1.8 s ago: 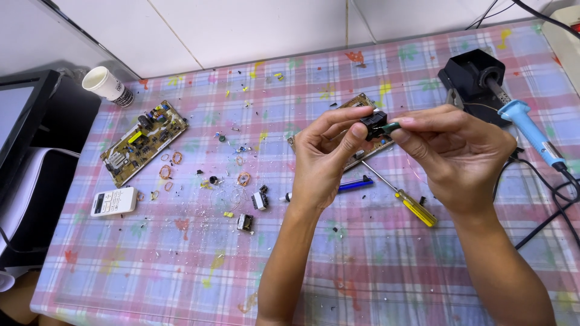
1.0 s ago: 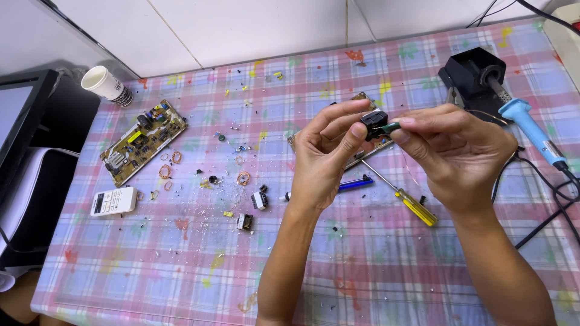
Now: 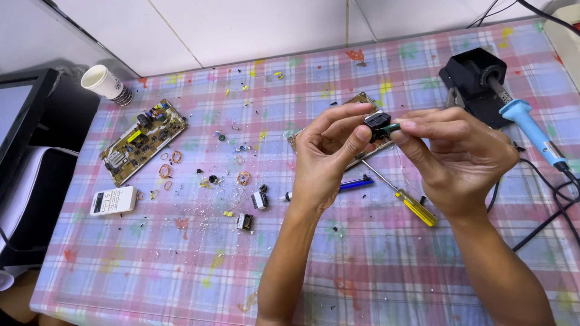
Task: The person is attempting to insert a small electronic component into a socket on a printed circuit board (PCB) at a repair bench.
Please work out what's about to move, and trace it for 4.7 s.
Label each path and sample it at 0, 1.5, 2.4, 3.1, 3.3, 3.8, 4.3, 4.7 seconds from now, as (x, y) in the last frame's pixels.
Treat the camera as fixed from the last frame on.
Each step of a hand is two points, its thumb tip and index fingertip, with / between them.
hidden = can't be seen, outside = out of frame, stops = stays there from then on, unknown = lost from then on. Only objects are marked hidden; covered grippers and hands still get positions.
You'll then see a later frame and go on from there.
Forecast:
small black transformer coil: (377, 122) (376, 119) (367, 110) (374, 115) (375, 116) (377, 119) (381, 137) (380, 135)
small green capacitor: (391, 128) (418, 112) (394, 128) (386, 129) (387, 129) (394, 132) (411, 136) (400, 139)
left hand: (365, 131)/(368, 111) (371, 121)/(376, 116) (357, 120)/(358, 94) (366, 128)/(366, 106) (367, 130)/(367, 108) (367, 131)/(369, 110) (364, 138)/(381, 120) (366, 133)/(380, 118)
right hand: (393, 130)/(408, 127) (419, 113)/(432, 104) (399, 122)/(402, 120) (392, 128)/(384, 121) (394, 128)/(383, 123) (398, 128)/(397, 122) (415, 138)/(426, 135) (411, 147)/(408, 141)

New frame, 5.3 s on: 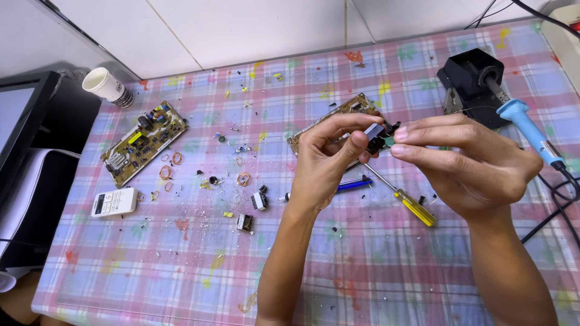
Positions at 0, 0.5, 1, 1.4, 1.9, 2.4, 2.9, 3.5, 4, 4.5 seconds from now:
small green capacitor: (390, 141) (389, 141) (387, 141) (386, 139) (380, 137) (380, 139) (386, 136) (391, 134) (393, 135) (390, 129)
left hand: (363, 134)/(374, 122) (363, 133)/(374, 123) (360, 129)/(372, 121) (364, 130)/(373, 126) (355, 124)/(368, 122) (354, 124)/(363, 125) (361, 121)/(369, 122) (365, 128)/(368, 125) (370, 132)/(371, 122) (376, 137)/(368, 123)
right hand: (399, 148)/(396, 148) (398, 146)/(397, 147) (397, 146)/(393, 144) (399, 143)/(389, 143) (388, 136)/(390, 137) (386, 137)/(385, 138) (393, 134)/(395, 136) (393, 137)/(399, 128) (393, 139)/(404, 129) (395, 131)/(397, 120)

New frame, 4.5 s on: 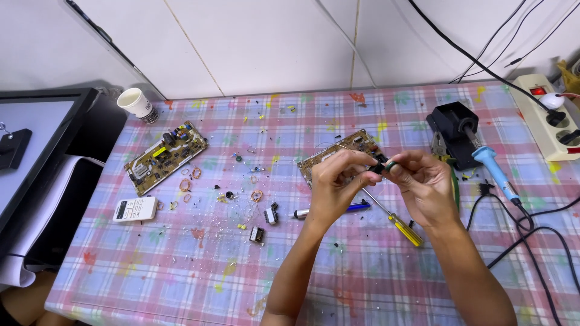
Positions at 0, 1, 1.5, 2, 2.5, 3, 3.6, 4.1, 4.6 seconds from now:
small black transformer coil: (377, 167) (379, 177) (377, 166) (369, 158) (369, 159) (376, 165) (378, 168) stops
left hand: (382, 173)/(376, 163) (388, 183)/(383, 169) (378, 179)/(379, 155) (371, 167)/(372, 149) (370, 168)/(367, 153) (375, 170)/(372, 159) stops

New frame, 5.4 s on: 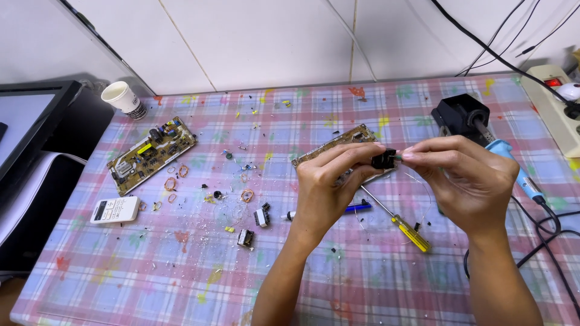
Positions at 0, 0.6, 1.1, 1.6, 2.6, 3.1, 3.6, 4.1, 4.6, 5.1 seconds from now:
small black transformer coil: (383, 159) (383, 156) (372, 139) (377, 142) (378, 141) (379, 146) (360, 124) (372, 134) stops
small green capacitor: (399, 157) (398, 154) (399, 137) (391, 140) (389, 142) (387, 143) (435, 125) (398, 140) (397, 146) (394, 141)
left hand: (378, 162)/(380, 148) (378, 163)/(377, 147) (362, 147)/(365, 134) (370, 146)/(372, 135) (372, 145)/(375, 138) (375, 150)/(376, 140) (360, 138)/(353, 117) (361, 138)/(371, 138) (369, 142)/(373, 142) (369, 142)/(365, 135)
right hand: (407, 157)/(409, 157) (402, 154)/(405, 156) (402, 139)/(407, 139) (395, 137)/(396, 140) (396, 140)/(390, 145) (395, 143)/(389, 149) (436, 127)/(444, 126) (400, 143)/(408, 135) (399, 146)/(406, 145) (402, 141)/(404, 141)

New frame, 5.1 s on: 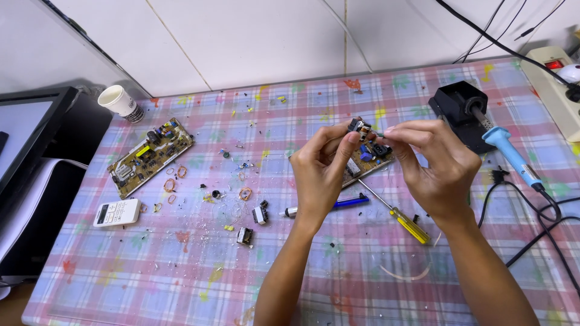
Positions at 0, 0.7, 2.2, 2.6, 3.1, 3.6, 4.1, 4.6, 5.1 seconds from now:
small black transformer coil: (360, 129) (367, 140) (358, 139) (358, 140) (357, 135) (336, 123) (357, 133) (358, 133) (372, 138)
small green capacitor: (381, 135) (399, 137) (377, 167) (374, 170) (357, 173) (383, 170) (387, 144) (388, 144) (397, 141)
left hand: (356, 137)/(353, 130) (357, 143)/(357, 142) (347, 146)/(342, 146) (346, 147)/(344, 146) (350, 144)/(345, 143) (325, 131)/(323, 134) (349, 140)/(346, 140) (350, 140)/(345, 143) (365, 145)/(369, 135)
right hand: (389, 134)/(391, 135) (401, 133)/(410, 135) (386, 169)/(387, 167) (382, 173)/(383, 170) (366, 176)/(366, 176) (383, 179)/(390, 165) (393, 143)/(397, 143) (395, 143)/(399, 145) (400, 141)/(408, 142)

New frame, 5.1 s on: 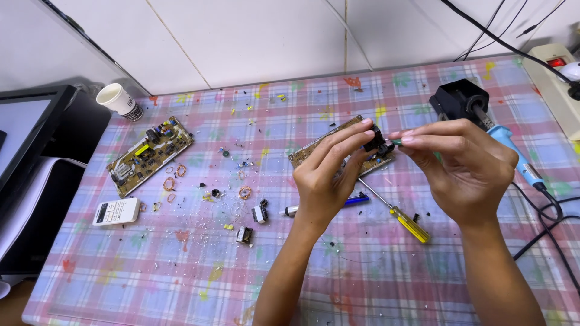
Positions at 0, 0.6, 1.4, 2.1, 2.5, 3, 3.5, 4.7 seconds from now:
small green capacitor: (398, 141) (400, 140) (388, 151) (387, 152) (388, 151) (392, 152) (389, 151) (424, 137)
left hand: (366, 146)/(369, 135) (371, 148)/(361, 138) (372, 149)/(358, 148) (374, 152)/(364, 150) (374, 151)/(365, 151) (375, 152)/(363, 149) (376, 155)/(369, 153) (367, 143)/(355, 133)
right hand: (401, 141)/(409, 142) (403, 139)/(412, 137) (396, 153)/(400, 152) (394, 155)/(398, 156) (393, 153)/(396, 157) (395, 156)/(404, 157) (395, 157)/(399, 155) (421, 137)/(432, 138)

